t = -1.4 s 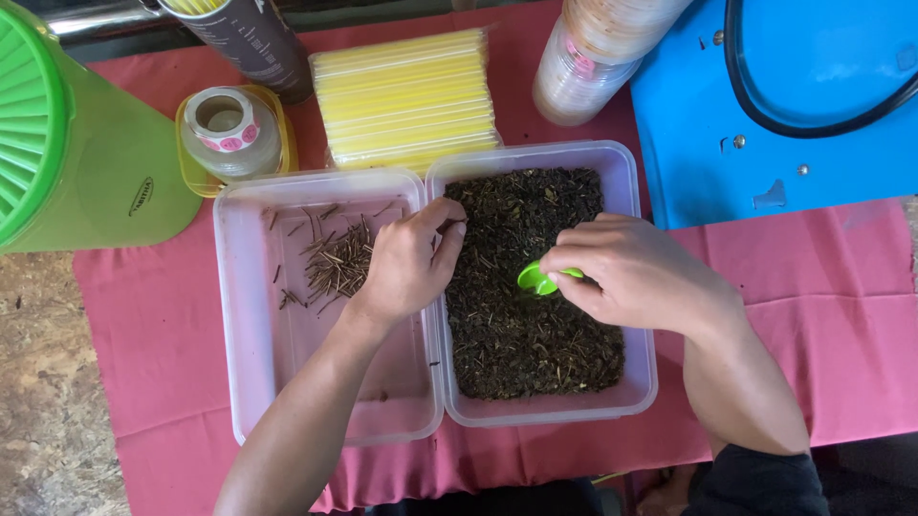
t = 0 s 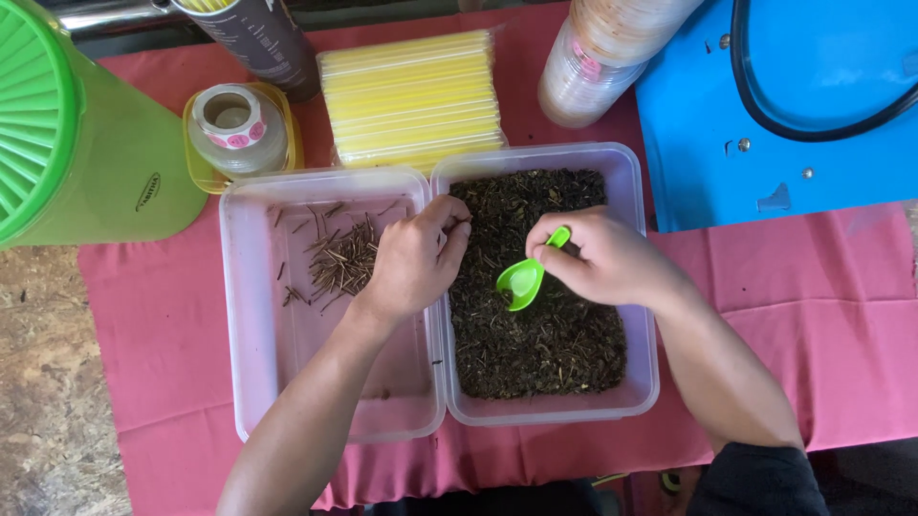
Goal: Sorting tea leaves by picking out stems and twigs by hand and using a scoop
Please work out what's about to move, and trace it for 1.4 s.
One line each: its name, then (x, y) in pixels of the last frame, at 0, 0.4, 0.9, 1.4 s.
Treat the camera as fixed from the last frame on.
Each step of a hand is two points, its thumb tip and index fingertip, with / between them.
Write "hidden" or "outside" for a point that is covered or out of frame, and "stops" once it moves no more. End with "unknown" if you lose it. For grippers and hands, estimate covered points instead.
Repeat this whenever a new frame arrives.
green plastic scoop: (529, 274) (544, 225) (536, 229) (537, 238)
left hand: (463, 228)/(465, 218) (466, 227)/(465, 220) (481, 226)/(496, 227) (497, 261)/(501, 261)
right hand: (534, 244)/(538, 267) (564, 206)/(553, 205) (558, 211)/(544, 210) (553, 215)/(538, 217)

